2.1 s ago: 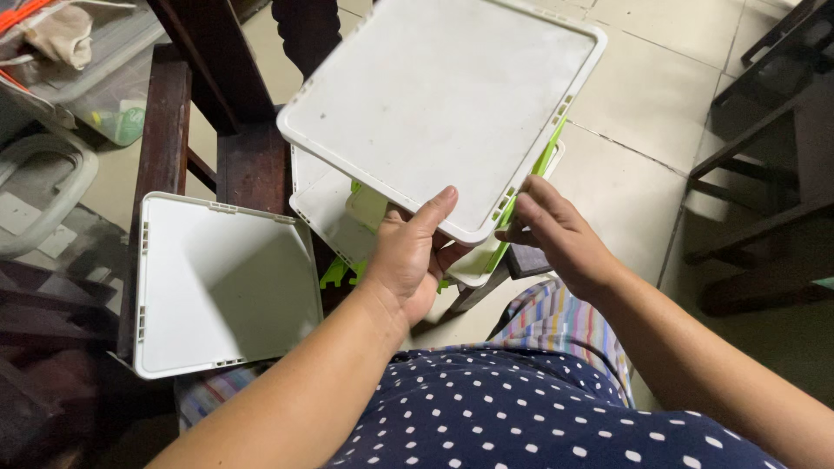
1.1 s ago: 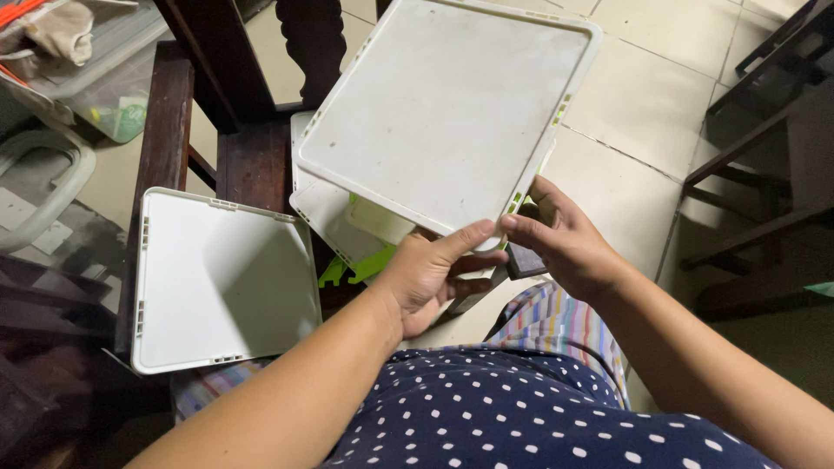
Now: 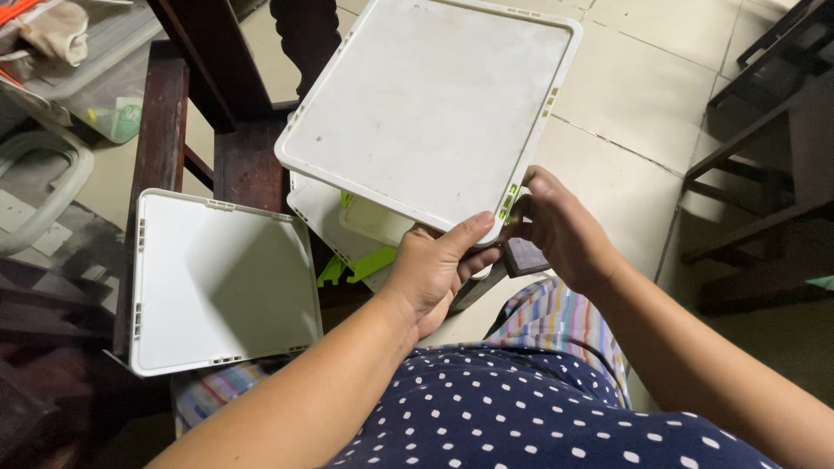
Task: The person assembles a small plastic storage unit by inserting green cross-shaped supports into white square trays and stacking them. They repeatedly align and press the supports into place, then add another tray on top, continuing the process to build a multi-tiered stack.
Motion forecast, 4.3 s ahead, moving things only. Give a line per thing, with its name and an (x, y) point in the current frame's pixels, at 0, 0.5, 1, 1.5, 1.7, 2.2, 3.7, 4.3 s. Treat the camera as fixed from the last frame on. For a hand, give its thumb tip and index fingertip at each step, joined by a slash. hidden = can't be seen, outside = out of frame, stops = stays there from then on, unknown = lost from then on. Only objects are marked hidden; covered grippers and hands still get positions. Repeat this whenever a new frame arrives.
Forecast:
white square tray: (433, 111) (441, 110) (443, 88) (421, 80) (405, 83) (382, 91) (390, 131) (405, 132)
white square tray: (397, 219) (397, 221) (431, 200) (454, 230) (446, 241) (440, 254) (426, 270) (481, 211)
green cross-shaped support: (508, 201) (509, 199) (507, 192) (500, 168) (482, 159) (478, 162) (449, 233) (463, 235)
left hand: (488, 214)/(492, 208) (481, 215)/(489, 212) (458, 186)/(470, 197) (398, 159)/(412, 161) (366, 146)/(401, 146) (368, 155)/(420, 152) (322, 213)/(383, 199) (333, 235)/(318, 228)
right hand: (537, 185)/(500, 183) (501, 211)/(488, 181) (489, 223)/(500, 169) (460, 192)/(468, 129) (430, 185)/(440, 125) (429, 187)/(434, 134) (466, 130)/(434, 128) (419, 150)/(427, 138)

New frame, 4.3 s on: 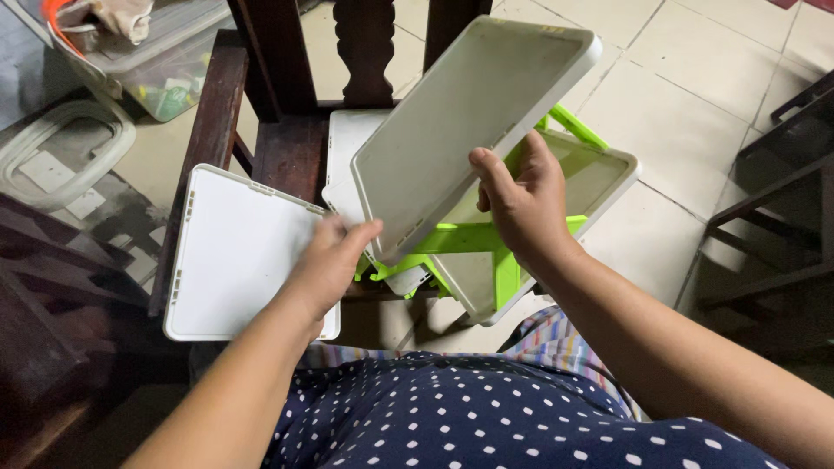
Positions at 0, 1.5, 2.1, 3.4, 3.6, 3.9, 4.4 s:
white square tray: (463, 133) (418, 126) (441, 112) (575, 106) (575, 105) (579, 101) (568, 104)
white square tray: (528, 215) (478, 249) (497, 240) (490, 191) (492, 192) (495, 193) (483, 193)
green cross-shaped support: (506, 237) (470, 240) (499, 234) (563, 230) (566, 230) (566, 227) (559, 227)
green cross-shaped support: (554, 120) (511, 132) hidden hidden hidden hidden hidden
left hand: (381, 222)/(362, 216) (416, 205)/(452, 135) (494, 187)/(509, 157) (548, 220)/(589, 187) (550, 220)/(590, 187) (549, 215)/(580, 182) (546, 219)/(582, 182)
right hand: (474, 151)/(482, 141) (468, 166)/(450, 164) (516, 137)/(511, 155) (676, 162)/(602, 147) (676, 159)/(613, 146) (660, 166)/(608, 153) (627, 184)/(610, 158)

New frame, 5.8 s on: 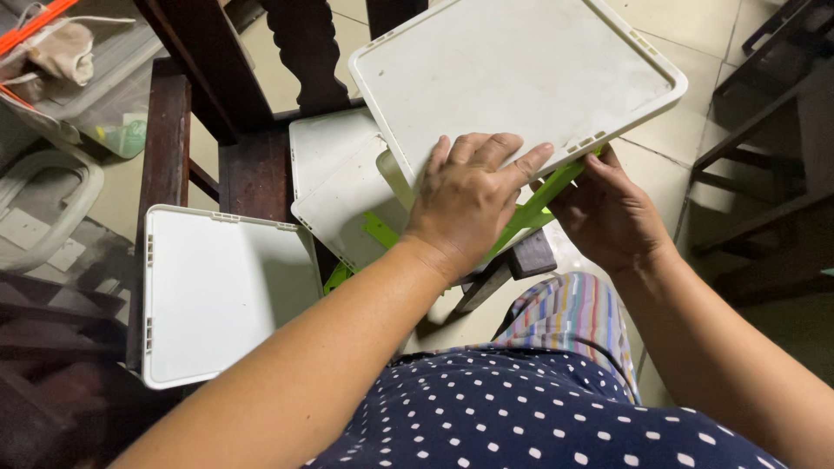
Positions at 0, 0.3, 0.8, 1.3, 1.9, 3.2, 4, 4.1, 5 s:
white square tray: (515, 86) (515, 87) (511, 90) (503, 89) (511, 92) (498, 94) (499, 89) (496, 84) (498, 75)
white square tray: (450, 193) (449, 191) (451, 194) (472, 221) (452, 206) (451, 203) (446, 198) (446, 195) (437, 190)
green cross-shaped support: (529, 214) (531, 217) (524, 218) (516, 218) (524, 213) (519, 210) (515, 205) (515, 203) (505, 197)
left hand: (512, 194)/(548, 150) (515, 195)/(551, 154) (507, 201)/(544, 160) (479, 182)/(474, 126) (458, 171)/(465, 182) (459, 192)/(482, 197) (473, 185)/(487, 191) (472, 176)/(486, 184) (320, 233)/(335, 232)
right hand: (591, 157)/(580, 135) (582, 155)/(569, 143) (582, 149)/(570, 156) (575, 148)/(562, 157) (592, 141)/(556, 150) (539, 153)/(538, 162) (546, 145)/(545, 149) (544, 141)/(543, 145) (556, 132)/(549, 142)

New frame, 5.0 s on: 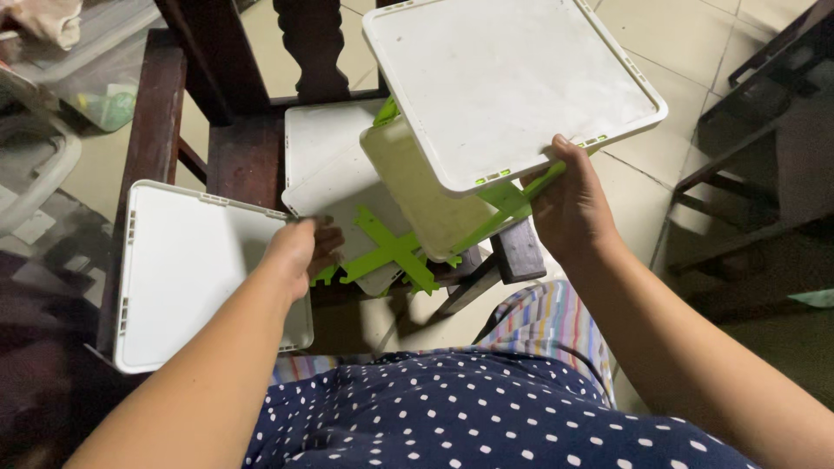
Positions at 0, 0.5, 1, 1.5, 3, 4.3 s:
white square tray: (511, 78) (514, 77) (501, 79) (506, 85) (508, 126) (492, 125)
white square tray: (440, 189) (444, 186) (443, 185) (443, 193) (475, 244) (495, 253)
green cross-shaped support: (508, 201) (514, 200) (513, 197) (512, 200) (563, 252) hidden
green cross-shaped support: (392, 249) (392, 249) (401, 239) (352, 212) (291, 208) (335, 232)
left hand: (317, 224)/(332, 223) (334, 277)/(332, 270) (354, 270)/(353, 263) (297, 241)/(304, 236) (245, 93)/(274, 111) (381, 124)/(380, 133)
right hand: (564, 140)/(555, 149) (568, 140)/(559, 147) (560, 138)/(549, 146) (558, 145)/(548, 150) (620, 131)/(593, 132) (637, 181)/(609, 178)

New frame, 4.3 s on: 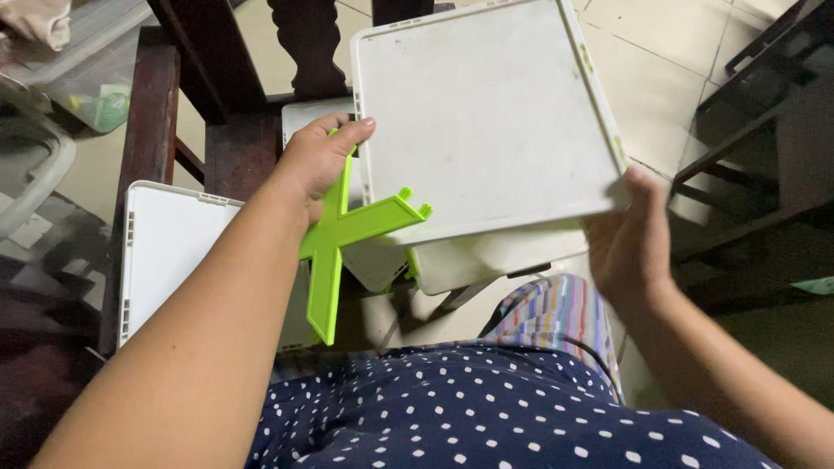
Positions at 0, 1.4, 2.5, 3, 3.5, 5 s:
white square tray: (485, 120) (518, 62) (516, 59) (509, 58) (486, 61) (494, 58)
white square tray: (493, 248) (470, 165) (478, 164) (465, 162) (448, 167) (450, 160)
green cross-shaped support: (413, 264) (492, 182) (503, 180) (491, 177) (471, 178) (475, 178)
green cross-shaped support: (331, 232) (354, 245) (367, 187) (356, 233) (303, 247) (268, 245)
left hand: (373, 122)/(373, 131) (394, 124)/(393, 139) (396, 47)/(380, 45) (424, 131)/(413, 135) (252, 153)/(245, 186) (218, 227)/(212, 234)
right hand: (631, 171)/(603, 168) (582, 140)/(530, 149) (585, 135)/(566, 148) (571, 137)/(537, 147) (535, 139)/(513, 156) (543, 139)/(514, 150)

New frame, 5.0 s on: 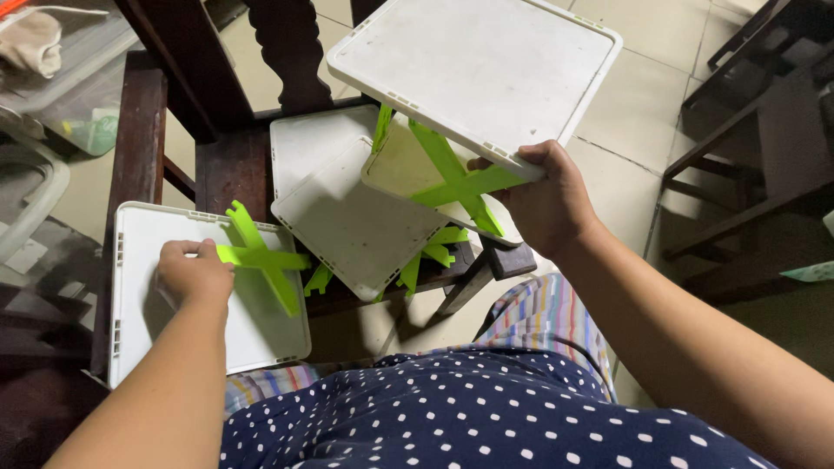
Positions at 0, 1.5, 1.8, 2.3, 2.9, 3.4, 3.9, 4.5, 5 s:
green cross-shaped support: (463, 186) (440, 179) (435, 179) (438, 179) (441, 178) stops
left hand: (210, 242)/(204, 249) (458, 174)/(451, 167) (436, 185)/(436, 178) (440, 185)/(438, 178) (438, 190)/(440, 186) (439, 190)/(443, 189) (441, 193)/(446, 188) (436, 192)/(441, 192) (454, 189)/(453, 187)
right hand: (528, 146)/(499, 157) (551, 137)/(540, 148) (535, 149)/(528, 154) (541, 141)/(538, 149) (523, 156)/(512, 168) (549, 131)/(533, 148) (539, 143)/(528, 150) (541, 163)/(520, 162) (542, 160)/(529, 167)

